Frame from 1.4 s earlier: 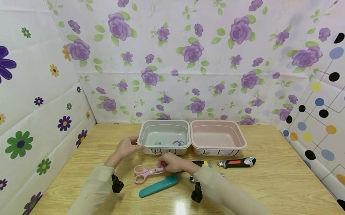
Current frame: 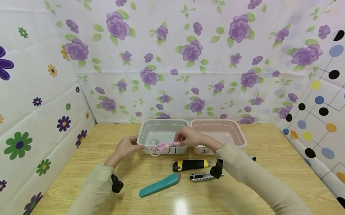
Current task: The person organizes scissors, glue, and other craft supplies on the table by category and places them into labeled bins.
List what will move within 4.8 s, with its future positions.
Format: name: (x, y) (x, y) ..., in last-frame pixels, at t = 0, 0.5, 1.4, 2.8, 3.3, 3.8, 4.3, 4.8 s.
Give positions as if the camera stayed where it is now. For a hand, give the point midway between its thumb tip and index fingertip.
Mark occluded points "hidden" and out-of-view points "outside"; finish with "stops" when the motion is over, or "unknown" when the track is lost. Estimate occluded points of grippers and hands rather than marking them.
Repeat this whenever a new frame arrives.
pink scissors: (164, 147) (168, 139) (167, 137) (161, 143) stops
right hand: (175, 143) (179, 136) (177, 134) (175, 133) (185, 138) (196, 151) (206, 165) (212, 172)

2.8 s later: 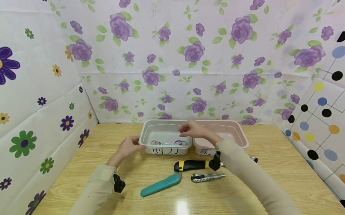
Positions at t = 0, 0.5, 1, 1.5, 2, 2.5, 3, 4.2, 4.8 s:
silver utility knife: (208, 177) (208, 177) (208, 177) (208, 177) (208, 177) (208, 177) (210, 178) (212, 173) (215, 165)
right hand: (177, 133) (187, 138) (197, 151) (207, 165) (213, 173) (214, 175) (215, 174) (219, 165) (220, 161)

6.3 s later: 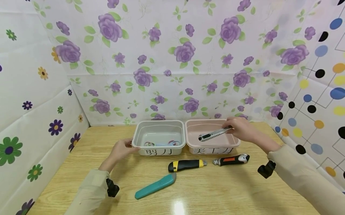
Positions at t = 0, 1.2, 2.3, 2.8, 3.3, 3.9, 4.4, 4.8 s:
silver utility knife: (215, 134) (214, 138) (211, 143) stops
right hand: (220, 131) (218, 136) (217, 132) (234, 138) (241, 148) (239, 158) (237, 158) (237, 160)

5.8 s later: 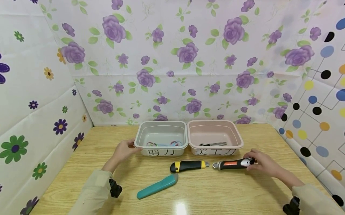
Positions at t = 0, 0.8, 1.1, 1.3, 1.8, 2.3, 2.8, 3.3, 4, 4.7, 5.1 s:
black and orange utility knife: (233, 164) (229, 154) (226, 145) (224, 141) (222, 135) (218, 134) (215, 137) (213, 140) (210, 140) stops
right hand: (240, 163) (236, 152) (234, 144) (232, 140) (230, 134) (225, 132) (221, 135) (218, 136) (215, 137) (217, 133) (213, 135)

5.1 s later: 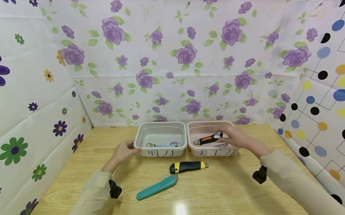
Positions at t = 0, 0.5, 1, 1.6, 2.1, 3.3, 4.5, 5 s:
black and yellow utility knife: (189, 167) (189, 167) (189, 167) (189, 167) (189, 166) (193, 166) (213, 135) (217, 134)
right hand: (212, 136) (201, 148) (194, 160) (191, 163) (191, 162) (195, 164) (215, 134) (218, 133)

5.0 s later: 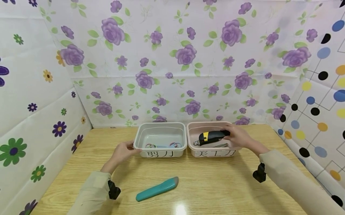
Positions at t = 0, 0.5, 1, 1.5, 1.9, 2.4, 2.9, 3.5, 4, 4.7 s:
black and yellow utility knife: (217, 135) (217, 136) (216, 139) (215, 140) (212, 143) stops
right hand: (218, 133) (218, 134) (217, 136) (216, 138) (214, 135) (211, 134) (195, 144) (175, 164) (165, 173) (159, 182)

